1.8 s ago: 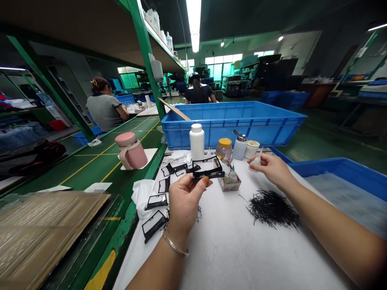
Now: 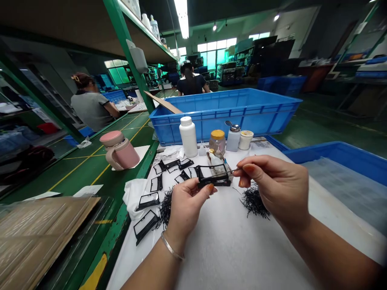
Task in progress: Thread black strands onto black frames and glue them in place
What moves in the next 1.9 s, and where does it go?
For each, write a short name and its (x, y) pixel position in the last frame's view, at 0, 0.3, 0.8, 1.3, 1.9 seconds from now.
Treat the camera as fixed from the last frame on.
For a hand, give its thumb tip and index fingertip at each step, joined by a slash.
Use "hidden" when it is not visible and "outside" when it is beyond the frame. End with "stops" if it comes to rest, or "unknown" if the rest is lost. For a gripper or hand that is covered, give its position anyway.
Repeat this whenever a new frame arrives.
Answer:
black rectangular plastic frame: (213, 176) (213, 176) (213, 176) (212, 175) (201, 168)
thin metal pick tool: (235, 171) (234, 171) (236, 170) (235, 171) (249, 162)
left hand: (214, 184)/(214, 188) (214, 184)/(214, 188) (214, 184)/(215, 188) (213, 184)/(212, 188) (201, 178)/(202, 179)
right hand: (243, 166)/(240, 165) (243, 165)/(240, 164) (247, 164)/(244, 163) (250, 160)/(246, 164) (278, 144)/(272, 148)

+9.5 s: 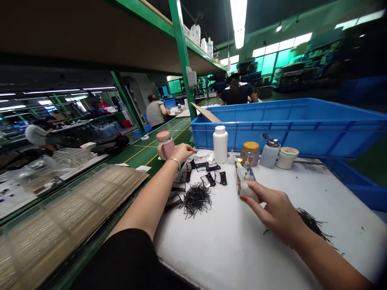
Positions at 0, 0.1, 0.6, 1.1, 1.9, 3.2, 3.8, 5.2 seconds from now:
small white glue bottle: (247, 189) (249, 188) (251, 189) (253, 190) (246, 198) (237, 199) (239, 199) (242, 202)
white wiping cloth: (203, 155) (203, 155) (208, 153) (206, 166) (230, 189) (220, 181) (226, 194) (226, 193)
left hand: (192, 153)/(193, 154) (201, 151)/(200, 150) (210, 145)/(208, 145) (211, 143)/(207, 149) (228, 179)/(229, 178) (211, 170)/(210, 169) (226, 178)/(229, 183) (225, 176)/(229, 181)
right hand: (244, 196)/(240, 187) (246, 195)/(242, 185) (247, 195)/(240, 186) (246, 193)/(242, 186) (238, 201)/(233, 196) (232, 203)/(230, 208) (235, 199)/(232, 206) (234, 198)/(230, 203)

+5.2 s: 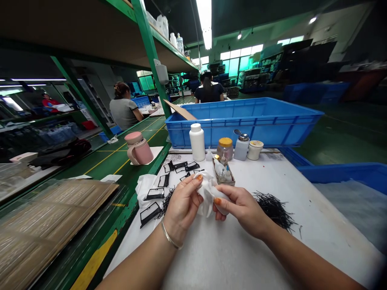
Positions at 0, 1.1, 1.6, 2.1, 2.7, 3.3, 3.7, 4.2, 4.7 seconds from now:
small white glue bottle: (221, 201) (227, 188) (270, 162) (269, 170) (268, 177) stops
black rectangular plastic frame: hidden (200, 176) (200, 176) (200, 176) (205, 175) (205, 176) (199, 163) (258, 208) (290, 164)
white wiping cloth: (206, 193) (182, 159) (184, 153) stops
left hand: (203, 177)/(208, 181) (165, 140)/(166, 142) (178, 148)/(179, 145) (200, 172)/(194, 170) (207, 175)/(198, 167) (205, 178)/(203, 164) (203, 164)/(196, 160) (252, 203)/(250, 195) (280, 174)/(277, 167)
right hand: (214, 199)/(211, 203) (223, 188)/(217, 188) (266, 157)/(260, 157) unknown

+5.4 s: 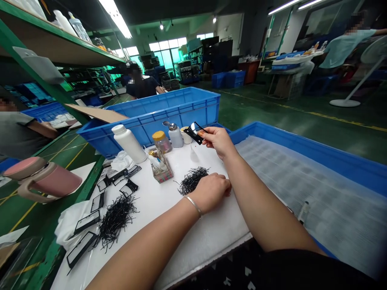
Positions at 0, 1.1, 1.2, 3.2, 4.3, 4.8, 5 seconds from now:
black rectangular plastic frame: (194, 133) (152, 176) (151, 177) (152, 181) (144, 182) stops
left hand: (224, 191)/(225, 195) (136, 184)/(138, 180) (134, 184)/(137, 181) (138, 184)/(139, 182) (147, 183)/(148, 183) (147, 183)/(148, 183) (146, 182)/(145, 178)
right hand: (198, 133)/(198, 133) (157, 175)/(158, 174) (156, 177)/(156, 177) (155, 178)/(159, 177) (151, 182)/(145, 183) (147, 184)/(144, 185) (148, 185)/(145, 185)

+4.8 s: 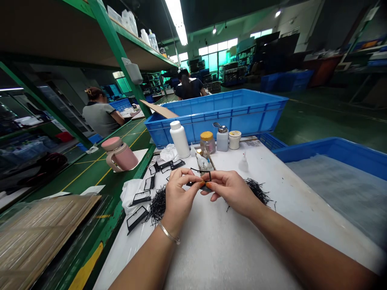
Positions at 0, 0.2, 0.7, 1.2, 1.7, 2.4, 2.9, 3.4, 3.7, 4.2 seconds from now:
left hand: (202, 180)/(203, 181) (201, 180)/(201, 175) (201, 179)/(195, 173) (200, 179)/(195, 174) (201, 180)/(195, 175) (202, 180)/(196, 175) (201, 178)/(198, 175) (174, 170)/(173, 172) (177, 189)/(182, 188) (175, 182)/(179, 182)

